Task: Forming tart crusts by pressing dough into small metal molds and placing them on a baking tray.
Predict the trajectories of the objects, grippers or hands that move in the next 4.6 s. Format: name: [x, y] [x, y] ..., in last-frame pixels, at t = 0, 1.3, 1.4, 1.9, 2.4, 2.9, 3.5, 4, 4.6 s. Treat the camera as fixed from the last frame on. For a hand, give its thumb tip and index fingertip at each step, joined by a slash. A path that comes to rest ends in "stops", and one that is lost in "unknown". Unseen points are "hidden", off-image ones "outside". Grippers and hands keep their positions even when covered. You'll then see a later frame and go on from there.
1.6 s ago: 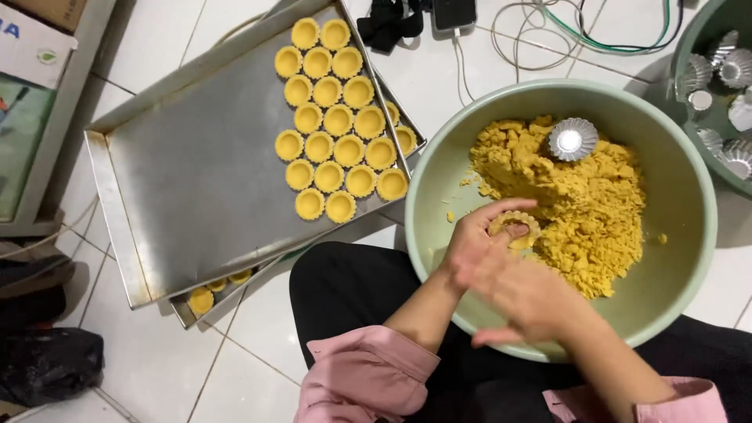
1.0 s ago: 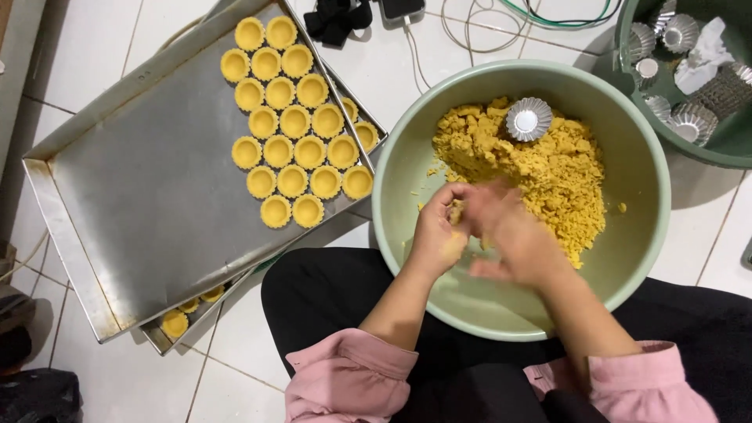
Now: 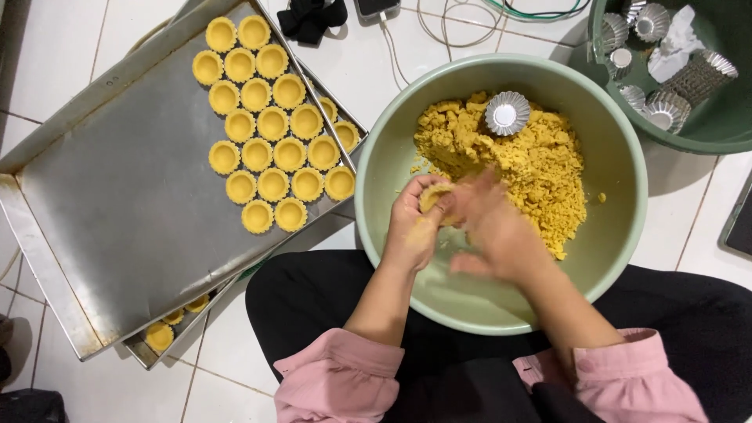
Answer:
fluted tart mold lined with dough: [438, 201] [458, 209] [461, 207] [464, 208] [464, 216] [458, 215] [460, 219] [461, 225] hidden
left hand: [454, 194]/[446, 179] [464, 216]/[453, 192] [464, 214]/[461, 183] [458, 221]/[458, 172] [455, 221]/[473, 182] [456, 224]/[457, 172] [454, 223]/[464, 179] [451, 233]/[464, 192] [454, 305]/[482, 214]
right hand: [439, 270]/[464, 190] [464, 202]/[466, 194] [466, 200]/[469, 192] [469, 199]/[472, 189] [464, 212]/[470, 197] [464, 208]/[471, 197] [461, 213]/[464, 201] [459, 219]/[464, 206] [534, 284]/[537, 178]

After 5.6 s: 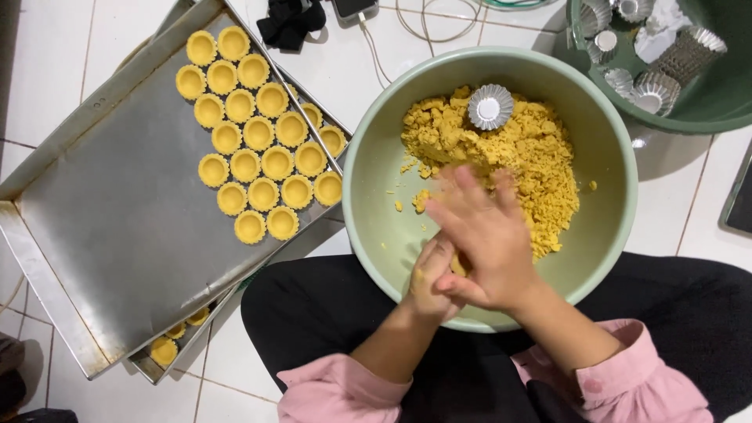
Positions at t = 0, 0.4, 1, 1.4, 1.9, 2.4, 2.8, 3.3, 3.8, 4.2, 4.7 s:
fluted tart mold lined with dough: [457, 266] [455, 253] [456, 254] [448, 244] [446, 243] [445, 237] [445, 240] [450, 246] [397, 208] [206, 191] [220, 165]
left hand: [446, 242]/[475, 223] [405, 210]/[477, 218] [416, 205]/[478, 231] [399, 197]/[477, 222] [404, 194]/[466, 218] [385, 200]/[466, 214] [384, 202]/[468, 218] [404, 197]/[470, 222] [371, 191]/[376, 196] [188, 206]/[177, 190] [174, 181]/[175, 170]
right hand: [436, 302]/[425, 200] [480, 218]/[456, 203] [448, 244]/[455, 233] [448, 233]/[523, 180] [442, 234]/[443, 222] [442, 235]/[493, 177] [433, 252]/[477, 190] [448, 235]/[452, 222] [481, 186]/[471, 177] [489, 218]/[485, 212] [538, 210]/[540, 207]

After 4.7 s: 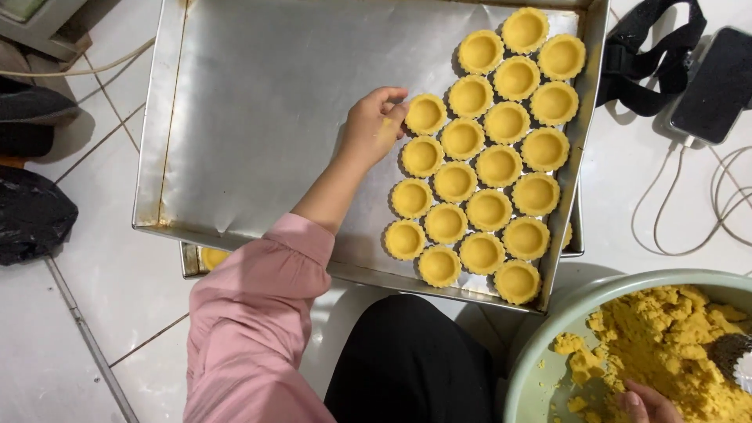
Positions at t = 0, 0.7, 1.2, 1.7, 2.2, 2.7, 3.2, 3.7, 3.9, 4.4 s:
fluted tart mold lined with dough: [425, 114] [447, 104] stops
large metal baking tray, partly filled: [367, 129] [367, 129] [367, 129] [367, 129] [367, 129] [367, 129] [367, 129] [371, 110] [370, 114] [365, 146]
metal baking tray full of tart shells: [209, 261] [209, 261] [209, 261] [209, 261] [209, 261] [209, 261] [209, 261] [256, 228] [258, 231] [274, 294]
left hand: [402, 110]/[406, 96] [333, 212]/[333, 188] outside outside [487, 285]/[492, 271] [574, 337]/[580, 321] [335, 251]/[336, 232] [334, 230]/[341, 225] [337, 229]/[339, 229] [350, 279]/[360, 274]
right hand: [634, 397]/[633, 392] outside/[599, 396] [619, 350]/[616, 344] outside outside [571, 361]/[560, 336] outside/[519, 388] [531, 416]/[513, 372] [532, 414]/[513, 369] [530, 409]/[515, 363]

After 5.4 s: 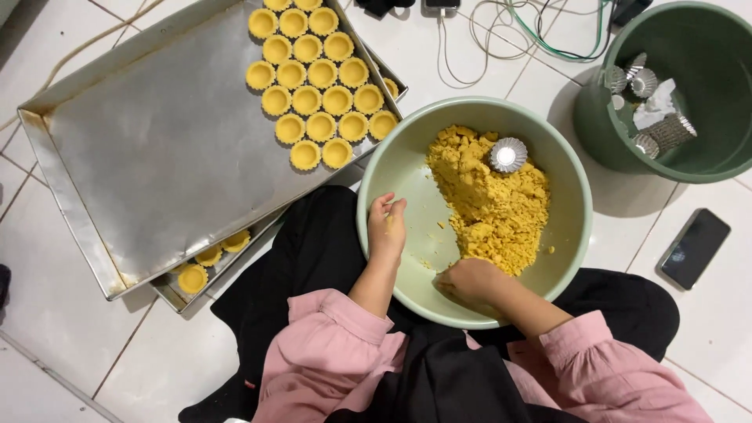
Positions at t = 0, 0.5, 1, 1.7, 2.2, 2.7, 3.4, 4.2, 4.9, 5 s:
lump of yellow dough: hidden [440, 239] [439, 218] [429, 223] [430, 242] hidden hidden [449, 232] [444, 228] [452, 224]
left hand: [402, 199]/[393, 195] [429, 196]/[434, 188] [397, 198]/[407, 199] [460, 225]/[450, 200] [396, 199]/[432, 192] [390, 212]/[424, 217] [438, 230]/[441, 206] [441, 240]/[446, 203] [434, 236]/[445, 219] [444, 233]/[439, 215]
right hand: [439, 291]/[441, 288] [448, 220]/[436, 216] [421, 219]/[430, 198] [449, 231]/[442, 216] [432, 240]/[434, 193] [425, 232]/[437, 246] [466, 239]/[458, 224] [446, 238]/[451, 215] [449, 234]/[451, 220] [458, 225]/[460, 211]

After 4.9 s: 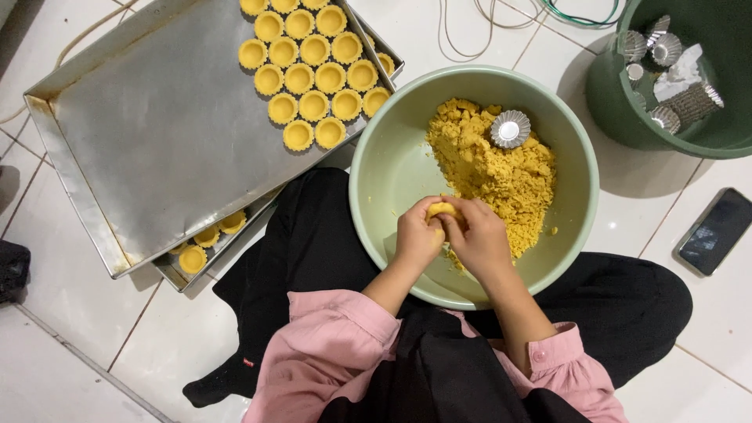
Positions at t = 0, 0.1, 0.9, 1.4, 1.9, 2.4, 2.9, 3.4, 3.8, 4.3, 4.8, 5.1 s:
right hand: [446, 216]/[448, 202] [455, 207]/[457, 192] [447, 215]/[444, 199] [448, 211]/[451, 197] [449, 208]/[454, 194] [451, 213]/[453, 198] [449, 214]/[455, 200] [452, 213]/[456, 201] [453, 211]/[457, 198] [453, 215]/[459, 204] [428, 288]/[433, 228] [437, 272]/[436, 203]

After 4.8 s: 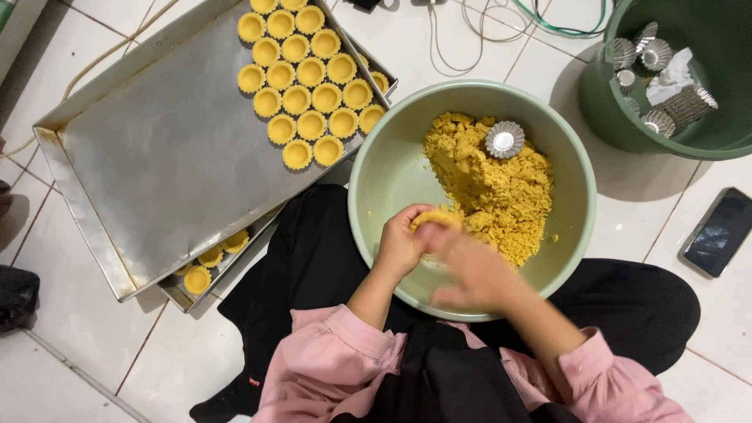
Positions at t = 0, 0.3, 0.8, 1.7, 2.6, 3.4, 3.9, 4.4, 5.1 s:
fluted metal tart mold: [436, 224] [430, 230] hidden hidden [419, 245] [427, 234] [422, 231] [417, 226] [420, 225]
lump of yellow dough: [436, 220] [425, 228] hidden hidden [417, 243] [427, 234] [423, 230] stops
left hand: [435, 223]/[439, 209] [441, 236]/[440, 214] [440, 241]/[448, 219] [424, 233]/[432, 212] [426, 242]/[428, 225] [433, 234]/[428, 219] [428, 230]/[422, 215] [431, 224]/[427, 214] [427, 223]/[423, 210]
right hand: [426, 302]/[430, 242] [435, 286]/[432, 218] [431, 310]/[420, 239] [427, 277]/[424, 235] [432, 292]/[436, 250] [435, 263]/[454, 188] [434, 266]/[457, 194] [428, 279]/[421, 227] [412, 331]/[390, 273]

